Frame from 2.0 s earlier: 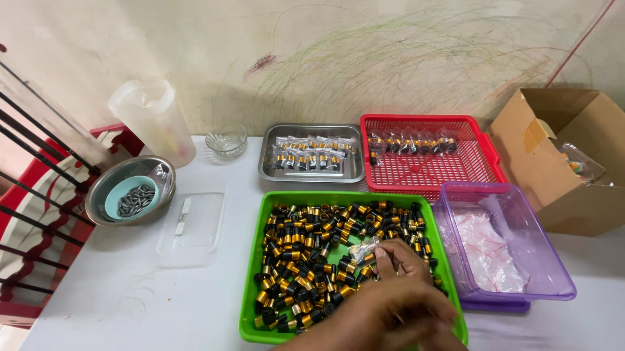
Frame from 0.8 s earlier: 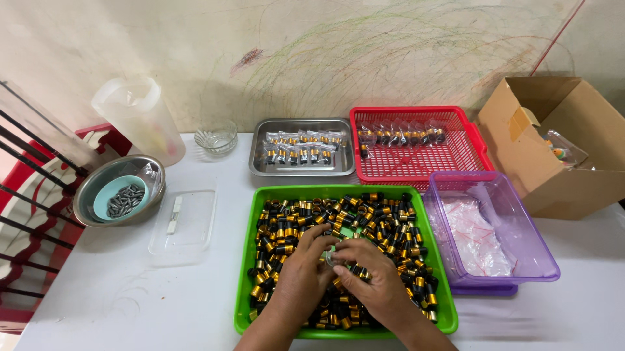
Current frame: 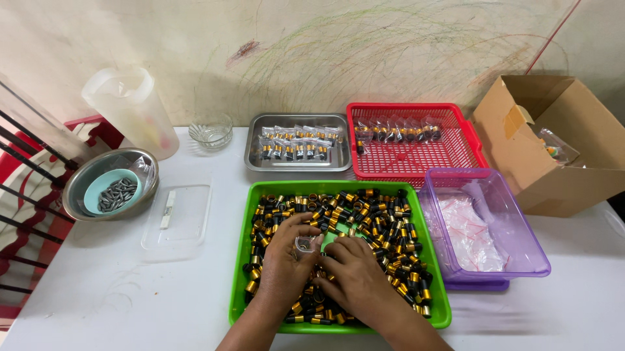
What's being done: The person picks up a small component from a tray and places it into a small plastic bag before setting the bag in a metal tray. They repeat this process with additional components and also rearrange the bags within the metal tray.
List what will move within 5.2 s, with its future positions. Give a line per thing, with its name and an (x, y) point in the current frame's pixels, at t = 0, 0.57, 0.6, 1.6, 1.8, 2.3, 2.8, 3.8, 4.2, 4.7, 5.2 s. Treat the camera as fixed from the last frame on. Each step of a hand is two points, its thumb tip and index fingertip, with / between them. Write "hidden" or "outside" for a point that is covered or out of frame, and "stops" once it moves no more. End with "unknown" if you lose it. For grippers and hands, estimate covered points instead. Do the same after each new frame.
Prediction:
small clear zip bag: (304, 246) (310, 246) (310, 246) (317, 254) (318, 253) (322, 258) (327, 236) (321, 251) (328, 253) stops
black and gold component: hidden hidden hidden (334, 248) (330, 250) (329, 255) (333, 232) (339, 244) (335, 247) stops
left hand: (319, 240)/(320, 234) (324, 243)/(323, 237) (324, 244)/(323, 237) (323, 252)/(321, 242) (325, 257)/(322, 246) (322, 262)/(324, 248) (337, 242)/(329, 234) (328, 248)/(323, 236) (330, 261)/(335, 229) stops
right hand: (314, 278)/(317, 260) (328, 267)/(340, 253) (328, 266)/(342, 256) (344, 256)/(343, 248) (340, 258)/(339, 251) (336, 261)/(332, 250) (341, 238)/(335, 230) (349, 252)/(349, 241) (345, 252)/(345, 242) stops

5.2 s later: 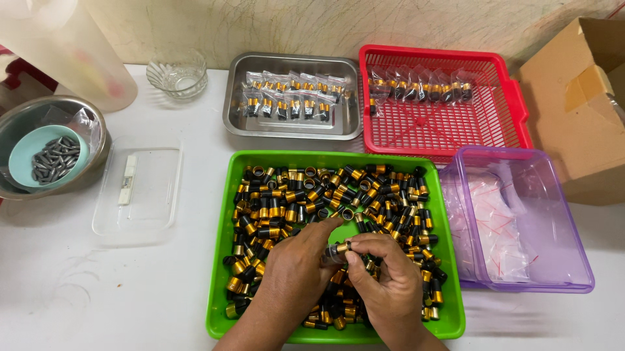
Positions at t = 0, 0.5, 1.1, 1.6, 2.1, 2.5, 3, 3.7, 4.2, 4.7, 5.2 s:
small clear zip bag: (333, 253) (332, 255) (331, 255) (332, 257) (333, 260) (335, 253) (349, 240) (346, 241) (348, 245) stops
black and gold component: (338, 250) (336, 253) (336, 250) (335, 252) (335, 254) (336, 255) (353, 240) (340, 243) (336, 247) hidden hidden
left hand: (336, 258)/(341, 222) (340, 261)/(335, 217) (331, 264)/(336, 217) (327, 268)/(338, 215) (333, 264)/(344, 219) (350, 267)/(343, 208) (355, 259)/(347, 213) (353, 250)/(352, 216) (354, 247)/(351, 243) (353, 249)/(351, 245) (356, 249)/(352, 250)
right hand: (350, 256)/(351, 249) (349, 256)/(348, 247) (346, 260)/(349, 254) (341, 266)/(343, 254) (337, 270)/(343, 259) (353, 255)/(351, 253) (365, 249)/(366, 238) (363, 250)/(350, 247) (360, 259)/(360, 240) (356, 255)/(350, 254) (355, 256)/(353, 258)

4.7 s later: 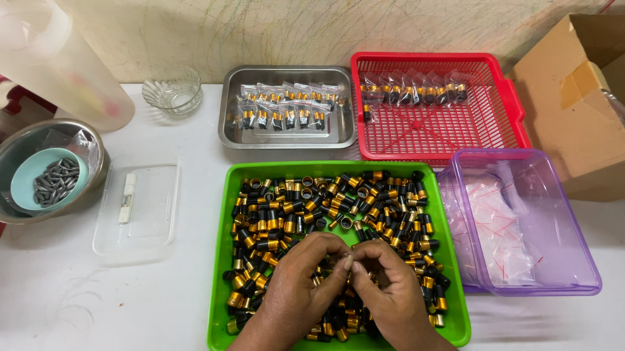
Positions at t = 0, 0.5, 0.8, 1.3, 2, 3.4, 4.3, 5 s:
left hand: (349, 260)/(347, 257) (351, 261)/(348, 262) (351, 261)/(348, 262) (351, 262)/(348, 261) (353, 262)/(348, 263) (346, 256)/(342, 257) (344, 255)/(339, 253) (354, 261)/(349, 243)

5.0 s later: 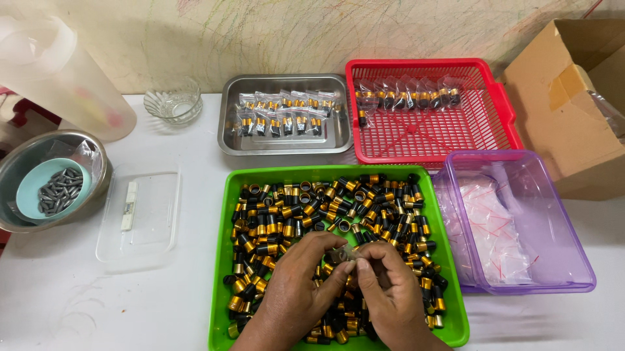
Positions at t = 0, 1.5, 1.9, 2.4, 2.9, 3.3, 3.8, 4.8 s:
small clear zip bag: (343, 255) (339, 109) (323, 127) (317, 123) (320, 123) (323, 123) stops
black and gold component: (337, 256) (339, 113) (327, 120) (316, 126) (319, 126) (322, 126) (327, 125) (327, 125)
left hand: (350, 263)/(345, 245) (357, 272)/(349, 243) (354, 267)/(347, 243) (354, 267)/(347, 244) (354, 268)/(346, 244) (353, 269)/(346, 246) (353, 268)/(343, 255) (352, 272)/(345, 261)
right hand: (359, 263)/(353, 265) (347, 106)/(345, 108) (334, 117)/(324, 111) (325, 111)/(326, 110) (318, 133)/(317, 140) (314, 123)/(306, 129) (345, 156)/(369, 167) (483, 246)/(481, 235)

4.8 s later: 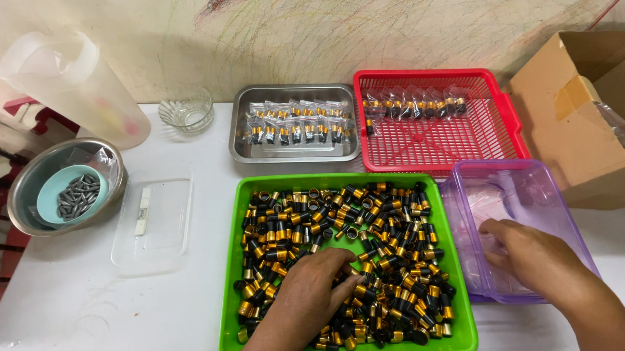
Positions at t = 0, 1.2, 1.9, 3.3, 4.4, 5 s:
small clear zip bag: hidden (513, 217) (520, 204) (367, 261) (368, 278) (354, 272)
left hand: (361, 278)/(354, 267) (363, 279)/(355, 269) (363, 281)/(356, 268) (356, 264)/(353, 264) (372, 297)/(374, 279) (366, 280)/(363, 261)
right hand: (491, 254)/(490, 244) (507, 223)/(509, 217) (536, 213)/(534, 199) (380, 260)/(375, 263) (359, 285)/(382, 296) (367, 268)/(365, 268)

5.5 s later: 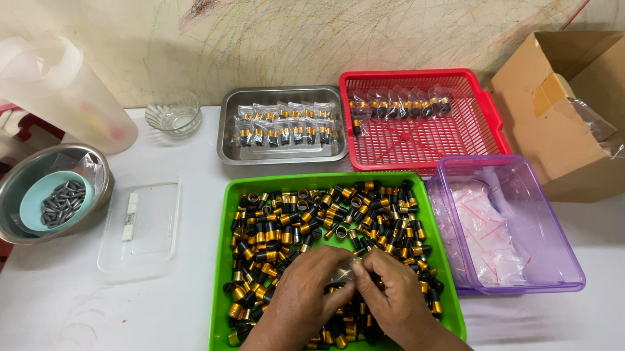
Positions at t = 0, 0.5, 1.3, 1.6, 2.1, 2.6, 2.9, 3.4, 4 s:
small clear zip bag: (343, 273) (342, 274) (344, 276) (344, 275) (347, 275) (348, 281) (344, 275) (348, 285) (344, 273)
left hand: (356, 282)/(352, 262) (356, 279)/(351, 262) (358, 283)/(355, 258) (358, 282)/(355, 258) (349, 286)/(341, 277) (346, 285)/(346, 274) (349, 287)/(345, 271) (342, 288)/(345, 277) (354, 280)/(347, 261)
right hand: (355, 269)/(361, 284) (358, 278)/(360, 262) (359, 278)/(351, 256) (360, 277)/(349, 255) (351, 285)/(342, 254) (346, 294)/(334, 254) (349, 287)/(339, 252) (343, 298)/(330, 259) (354, 273)/(342, 251)

